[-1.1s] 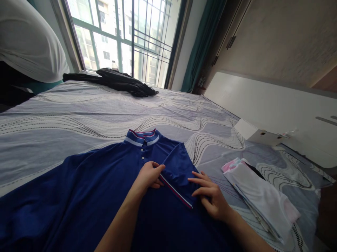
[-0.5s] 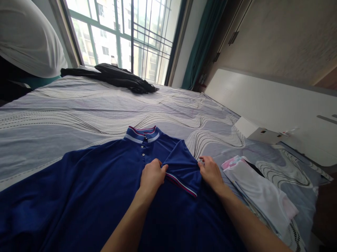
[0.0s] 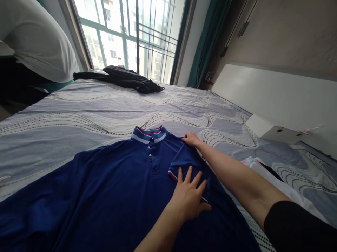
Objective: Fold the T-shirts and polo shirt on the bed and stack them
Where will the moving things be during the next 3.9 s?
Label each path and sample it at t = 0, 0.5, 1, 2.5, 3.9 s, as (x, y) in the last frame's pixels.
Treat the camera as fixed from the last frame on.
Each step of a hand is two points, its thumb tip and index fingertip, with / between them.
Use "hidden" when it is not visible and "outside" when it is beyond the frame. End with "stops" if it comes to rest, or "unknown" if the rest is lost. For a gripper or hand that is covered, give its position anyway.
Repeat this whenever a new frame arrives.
blue polo shirt: (138, 203) (139, 202) (145, 205) (152, 248) (169, 225)
left hand: (214, 208)/(209, 180) (190, 171)/(192, 170) (176, 169)/(179, 166) (117, 216)/(114, 192) (121, 190)/(121, 177)
right hand: (182, 139)/(184, 140) (189, 157)/(190, 146) (179, 169)/(180, 155) (28, 249)/(49, 223) (104, 167)/(107, 173)

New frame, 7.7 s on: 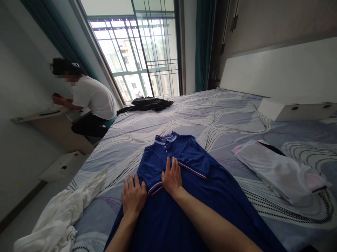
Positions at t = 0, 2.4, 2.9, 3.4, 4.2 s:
blue polo shirt: (176, 200) outside outside (178, 211) (174, 171)
right hand: (165, 173)/(169, 158) outside outside (273, 175)/(267, 181) (206, 130)/(207, 131)

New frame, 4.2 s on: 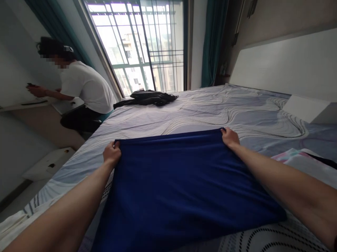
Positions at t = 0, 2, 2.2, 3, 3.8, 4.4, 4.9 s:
blue polo shirt: (179, 185) outside outside outside outside outside outside
right hand: (222, 130)/(223, 132) outside unknown

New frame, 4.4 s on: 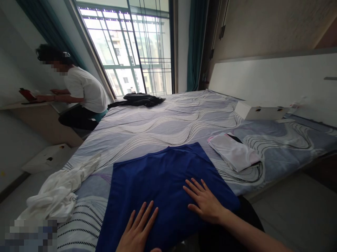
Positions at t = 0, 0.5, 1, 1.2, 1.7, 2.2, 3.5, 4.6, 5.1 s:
blue polo shirt: (166, 193) (165, 193) (163, 186) (161, 181) (161, 173) (162, 173) (158, 173) (161, 173) (157, 173)
right hand: (189, 213)/(182, 189) (235, 205)/(215, 197) (222, 178)/(219, 178) (203, 152)/(203, 155) (195, 146)/(195, 142) (167, 163)/(168, 154) (179, 158)/(181, 149) (134, 202)/(137, 180) (119, 192)/(119, 181)

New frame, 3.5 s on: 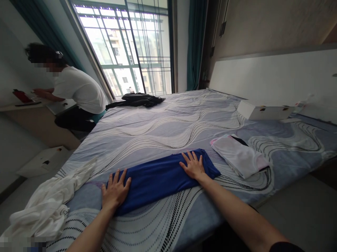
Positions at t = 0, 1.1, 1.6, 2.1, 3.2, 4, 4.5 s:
blue polo shirt: (158, 180) (161, 181) (157, 180) (174, 167) (172, 182) (166, 193) (164, 194)
right hand: (180, 162)/(182, 153) (132, 214)/(135, 189) (116, 203)/(115, 190) (175, 155)/(173, 151) (195, 179)/(193, 173) (198, 178)/(204, 163) (163, 183)/(166, 169)

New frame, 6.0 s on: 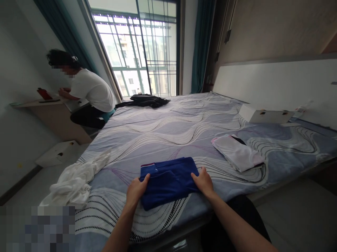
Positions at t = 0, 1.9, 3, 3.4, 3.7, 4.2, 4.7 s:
blue polo shirt: (168, 182) (238, 154) (235, 152) (237, 153) (240, 155) stops
left hand: (148, 175)/(143, 181) (239, 144)/(235, 137) (228, 145)/(229, 139) (183, 210)/(188, 193) (160, 206)/(165, 195) (144, 175)/(143, 165) (97, 162)/(101, 166)
right hand: (193, 174)/(200, 168) (260, 161)/(274, 161) (233, 148)/(237, 143) (235, 149)/(238, 145) (193, 171)/(193, 161) (153, 174)/(154, 164) (163, 167)/(165, 157)

